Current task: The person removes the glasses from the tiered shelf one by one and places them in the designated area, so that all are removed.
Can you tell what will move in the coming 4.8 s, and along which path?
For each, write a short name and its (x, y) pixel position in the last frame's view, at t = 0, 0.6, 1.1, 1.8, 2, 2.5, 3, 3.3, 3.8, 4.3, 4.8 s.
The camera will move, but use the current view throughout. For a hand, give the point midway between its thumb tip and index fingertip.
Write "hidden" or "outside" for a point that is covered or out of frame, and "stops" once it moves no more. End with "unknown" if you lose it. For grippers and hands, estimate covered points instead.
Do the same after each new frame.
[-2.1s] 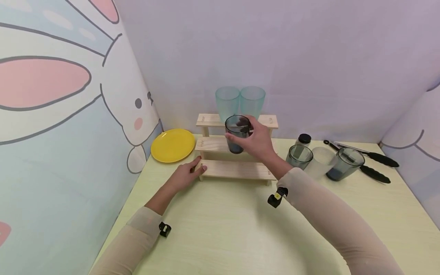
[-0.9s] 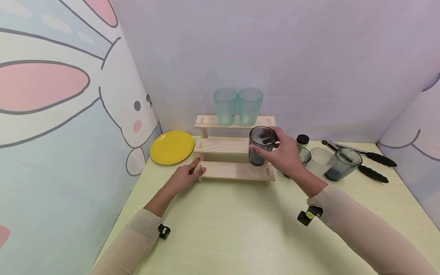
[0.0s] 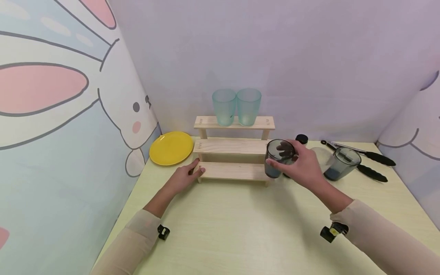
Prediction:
dark gray glass: (278, 158) (289, 166) (296, 176) (299, 182) stops
right hand: (277, 152) (290, 162) (297, 173) (299, 180) (301, 178) (300, 177) (302, 175) (307, 170) (314, 153) (308, 138) (297, 127)

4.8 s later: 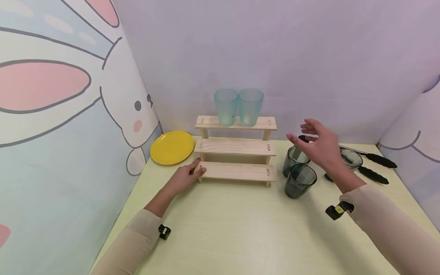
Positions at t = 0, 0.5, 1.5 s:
right hand: (299, 127) (287, 115) (256, 102)

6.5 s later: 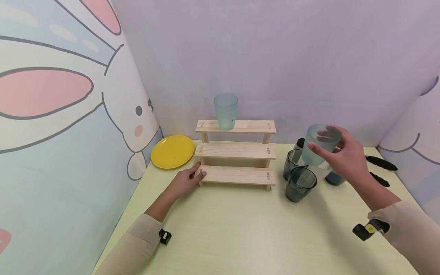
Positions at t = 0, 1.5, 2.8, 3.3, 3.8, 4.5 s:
frosted teal cup: (319, 144) (337, 162) (334, 180) (330, 186) stops
right hand: (321, 136) (341, 157) (333, 178) (330, 183) stops

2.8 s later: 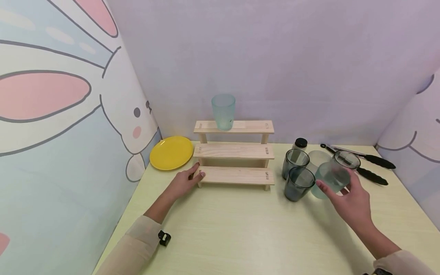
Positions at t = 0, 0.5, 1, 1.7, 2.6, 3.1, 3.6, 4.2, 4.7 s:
frosted teal cup: (329, 180) (327, 185) (325, 186) (326, 187) (316, 189) stops
right hand: (331, 177) (328, 182) (328, 184) (330, 183) (335, 167) (332, 153) (320, 139) (300, 126) (282, 119)

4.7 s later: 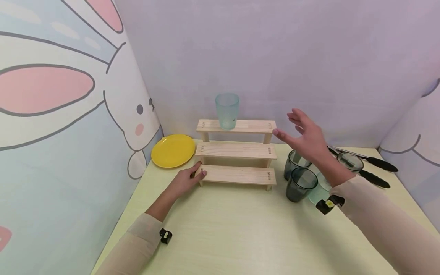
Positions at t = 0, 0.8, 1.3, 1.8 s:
right hand: (286, 119) (263, 114) (250, 112) (240, 110)

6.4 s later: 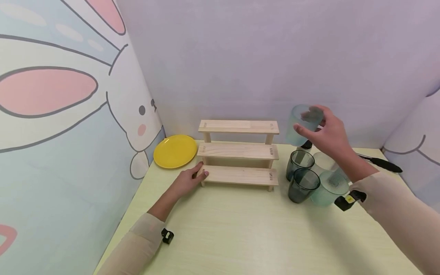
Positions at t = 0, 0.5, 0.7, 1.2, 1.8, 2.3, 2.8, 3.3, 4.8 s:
frosted teal cup: (302, 125) (317, 134) (324, 137) (340, 149) (354, 159) (364, 163) (370, 167) (370, 175) (357, 192)
right hand: (305, 116) (321, 126) (328, 129) (344, 142) (362, 152) (371, 157) (378, 160) (374, 171) (365, 188)

